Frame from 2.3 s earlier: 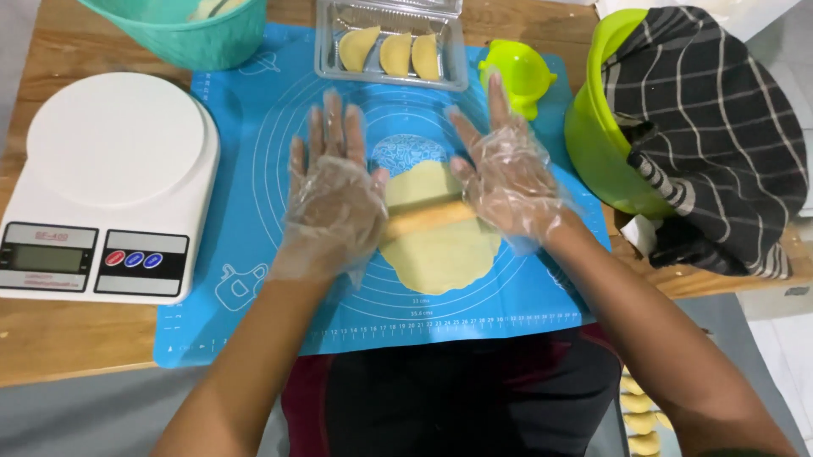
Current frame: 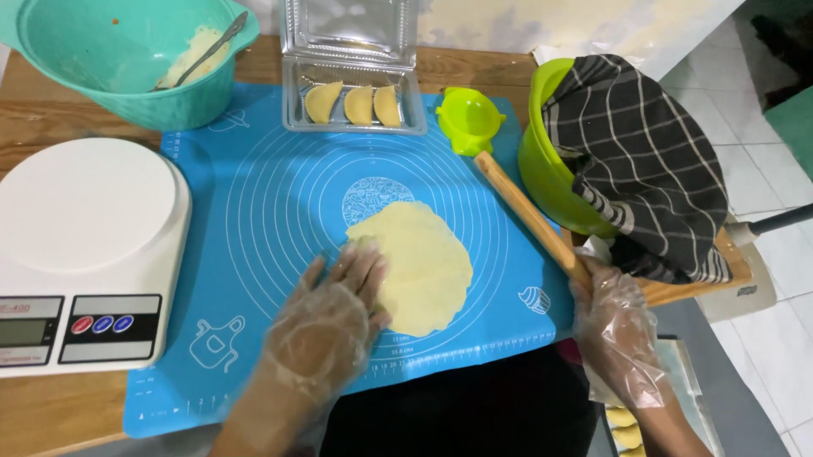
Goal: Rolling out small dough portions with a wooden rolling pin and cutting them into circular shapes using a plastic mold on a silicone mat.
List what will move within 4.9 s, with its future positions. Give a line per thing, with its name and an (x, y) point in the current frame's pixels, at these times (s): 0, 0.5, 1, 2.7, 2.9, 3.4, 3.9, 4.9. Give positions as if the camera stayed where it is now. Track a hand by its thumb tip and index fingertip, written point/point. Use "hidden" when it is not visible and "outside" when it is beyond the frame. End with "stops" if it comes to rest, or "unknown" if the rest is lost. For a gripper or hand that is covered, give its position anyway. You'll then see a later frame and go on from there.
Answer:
lime green plastic dumpling mold: (470, 121) (470, 121) (455, 113) (450, 113) (456, 107) (551, 246) (587, 289) (466, 216)
left hand: (391, 310)/(385, 254) (362, 273)/(352, 223) (416, 212)/(412, 206) (432, 205)/(421, 211) (436, 207)/(430, 213) (421, 225)/(430, 200) (401, 178)/(414, 187) unknown
right hand: (578, 284)/(583, 255) (535, 261)/(533, 222) (469, 123)/(465, 123) (464, 91)/(467, 77) (464, 106)/(470, 75) (565, 232)/(570, 203) (601, 285)/(607, 249) (465, 210)/(466, 172)

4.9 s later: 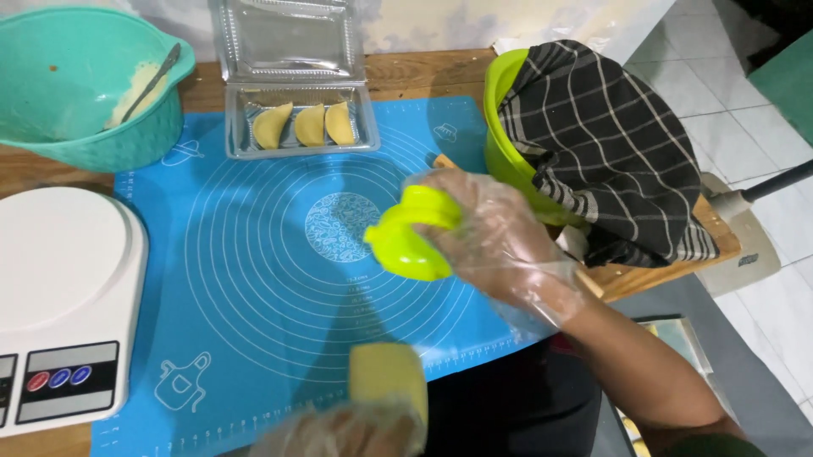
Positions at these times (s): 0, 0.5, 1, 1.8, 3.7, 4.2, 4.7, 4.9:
lime green plastic dumpling mold: (414, 235) (367, 294) (367, 294) (367, 294) hidden hidden hidden hidden
flat round dough sheet: hidden hidden (404, 408) (393, 340) (329, 290) (329, 290) (330, 295) (346, 289)
right hand: (417, 226)/(416, 186) (451, 420)/(441, 348) (400, 407)/(400, 371) (437, 293)/(420, 266) (392, 300)/(373, 230) (346, 296)/(330, 223) (327, 347)/(299, 277) (338, 374)/(308, 297)

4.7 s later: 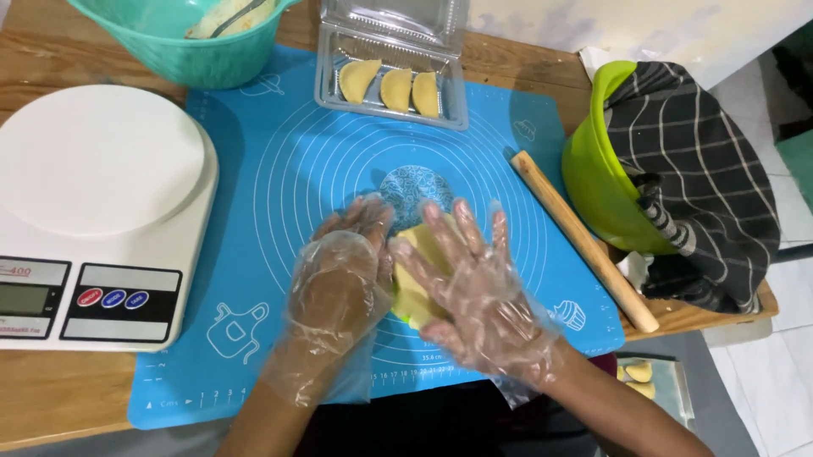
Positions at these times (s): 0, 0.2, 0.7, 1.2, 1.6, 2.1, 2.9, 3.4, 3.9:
flat round dough sheet: (422, 273) (427, 270) (450, 257) stops
left hand: (397, 245)/(394, 206) (392, 253)/(387, 207) (420, 290)/(401, 222) (423, 303)/(403, 237) (424, 300)/(402, 233) (431, 308)/(401, 235) (443, 324)/(435, 252) (461, 301)/(445, 230) (466, 294)/(422, 220)
right hand: (407, 327)/(395, 247) (411, 356)/(394, 270) (439, 379)/(435, 298) (485, 360)/(481, 284) (476, 358)/(480, 286) (498, 364)/(495, 295) (698, 359)/(736, 297) (609, 333)/(636, 351) (561, 276)/(578, 216)

